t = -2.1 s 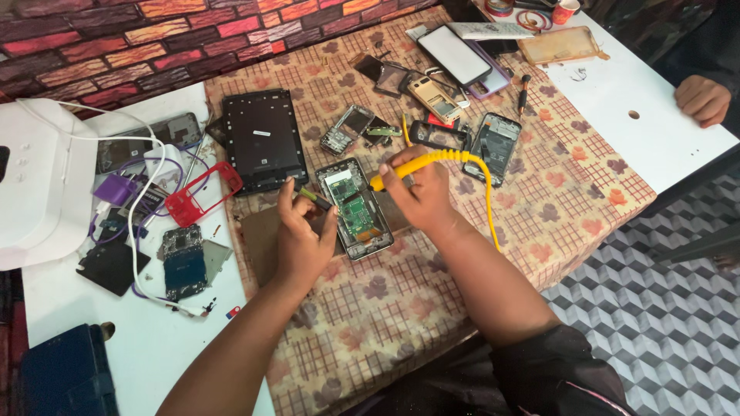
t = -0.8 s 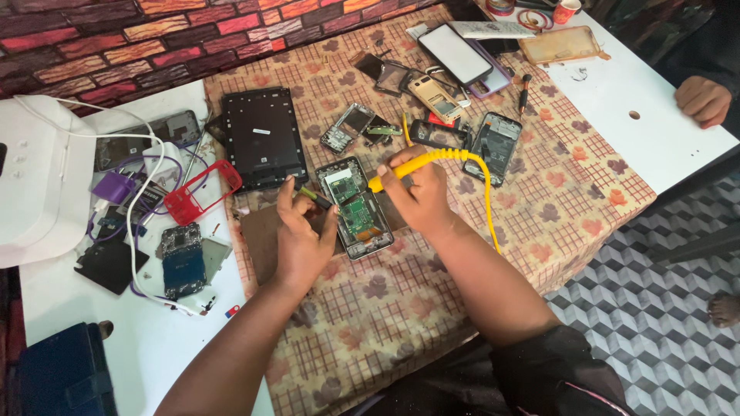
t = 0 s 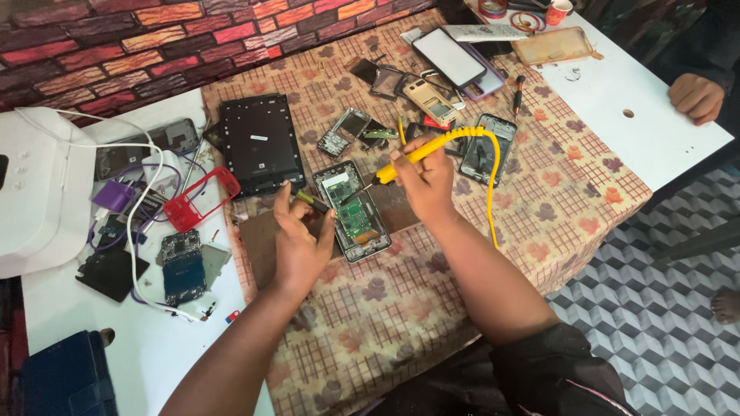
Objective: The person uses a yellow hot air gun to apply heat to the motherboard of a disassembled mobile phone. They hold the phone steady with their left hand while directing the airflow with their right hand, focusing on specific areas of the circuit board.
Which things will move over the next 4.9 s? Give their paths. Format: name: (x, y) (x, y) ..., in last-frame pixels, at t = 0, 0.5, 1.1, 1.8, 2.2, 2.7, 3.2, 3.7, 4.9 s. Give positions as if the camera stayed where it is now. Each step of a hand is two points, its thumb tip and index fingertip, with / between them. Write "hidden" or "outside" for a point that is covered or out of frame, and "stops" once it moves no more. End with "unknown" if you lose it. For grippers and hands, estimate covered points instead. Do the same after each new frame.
yellow soldering iron: (408, 159) (403, 163) (402, 163) (402, 163) (401, 164) (399, 169) (392, 183) (403, 164) (413, 170)
right hand: (396, 157)/(407, 150) (386, 162)/(396, 158) (384, 162)/(395, 159) (384, 163)/(394, 159) (383, 163)/(394, 159) (378, 168)/(390, 165) (371, 184)/(381, 178) (383, 163)/(397, 159) (400, 168)/(407, 164)

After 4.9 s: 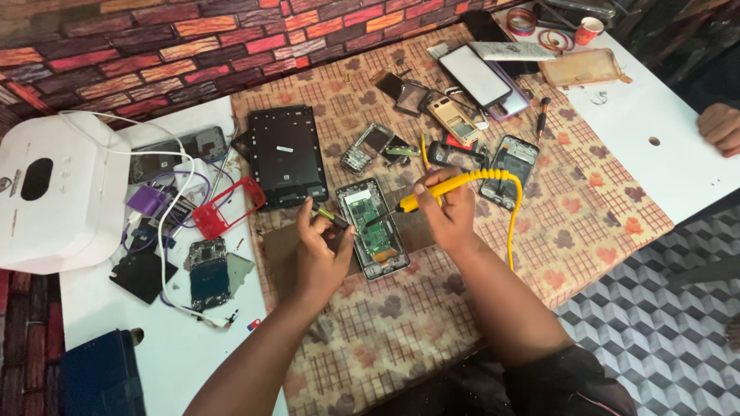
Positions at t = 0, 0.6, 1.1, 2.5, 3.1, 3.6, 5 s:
yellow soldering iron: (434, 192) (428, 193) (425, 204) (421, 208) (422, 201) (421, 203) (439, 187)
green and black screwdriver: (334, 218) (335, 220) (334, 218) (334, 218) (333, 217) (333, 217) (302, 197)
left hand: (351, 231)/(304, 201) (352, 230)/(305, 199) (352, 230)/(306, 199) (352, 229)/(304, 199) (351, 229)/(304, 198) (350, 230)/(303, 200) (320, 207)/(261, 176)
right hand: (421, 189)/(428, 185) (413, 193)/(423, 188) (407, 204)/(418, 198) (403, 207)/(410, 201) (405, 200)/(415, 196) (404, 203)/(411, 199) (424, 185)/(435, 181)

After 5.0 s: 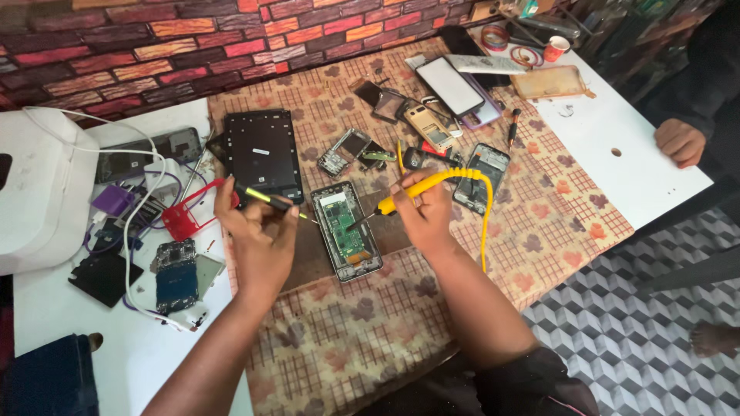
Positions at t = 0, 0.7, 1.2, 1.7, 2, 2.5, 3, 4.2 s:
yellow soldering iron: (410, 192) (413, 189) (412, 186) (388, 192) (417, 180) (411, 178) (404, 187) (393, 196)
green and black screwdriver: (275, 202) (317, 166) (298, 201) (302, 247) (281, 243) (279, 241) (292, 245) (309, 246)
left hand: (293, 213)/(232, 181) (325, 178)/(302, 138) (307, 211)/(288, 178) (312, 258)/(292, 226) (294, 253)/(256, 225) (289, 249)/(256, 226) (309, 257)/(263, 239) (319, 255)/(310, 246)
right hand: (396, 190)/(406, 186) (401, 189)/(408, 182) (399, 184)/(409, 177) (371, 198)/(379, 189) (401, 177)/(412, 171) (395, 175)/(407, 170) (394, 183)/(404, 178) (380, 197)/(389, 189)

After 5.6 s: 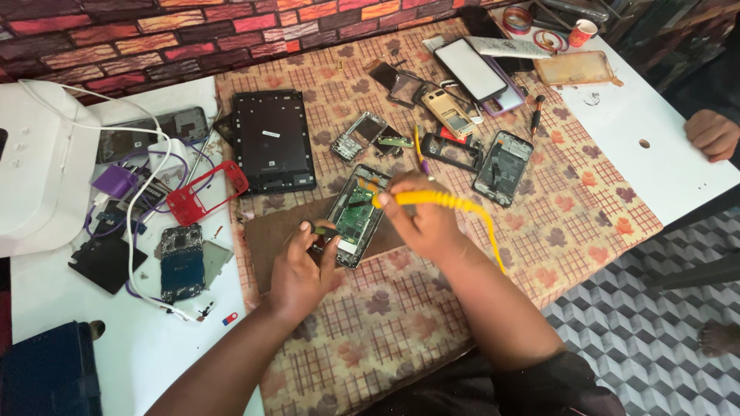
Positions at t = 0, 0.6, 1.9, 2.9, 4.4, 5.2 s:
yellow soldering iron: (409, 198) (406, 202) (410, 192) (423, 168) (424, 168) (417, 178)
left hand: (335, 242)/(324, 230) (335, 241)/(322, 227) (334, 243)/(314, 221) (334, 243)/(301, 225) stops
right hand: (384, 200)/(395, 191) (380, 200)/(392, 191) (388, 199)/(402, 186) (408, 167)/(420, 161) (407, 166)/(421, 162) (396, 178)/(410, 172)

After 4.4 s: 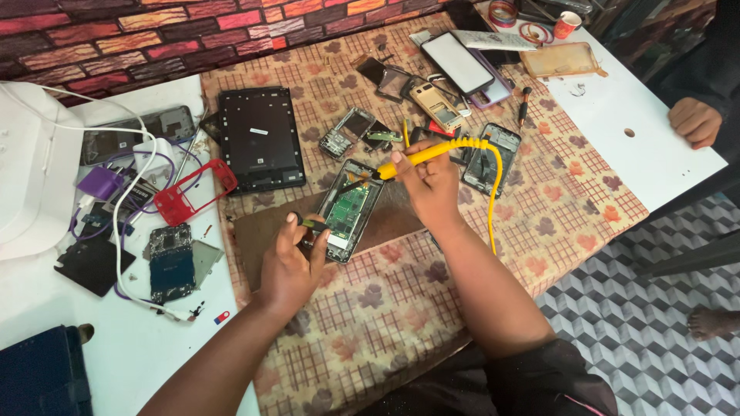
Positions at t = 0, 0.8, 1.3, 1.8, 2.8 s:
right hand: (396, 158)/(410, 154) (385, 170)/(399, 164) (403, 155)/(415, 150) (392, 161)/(405, 156) (409, 152)/(425, 149)

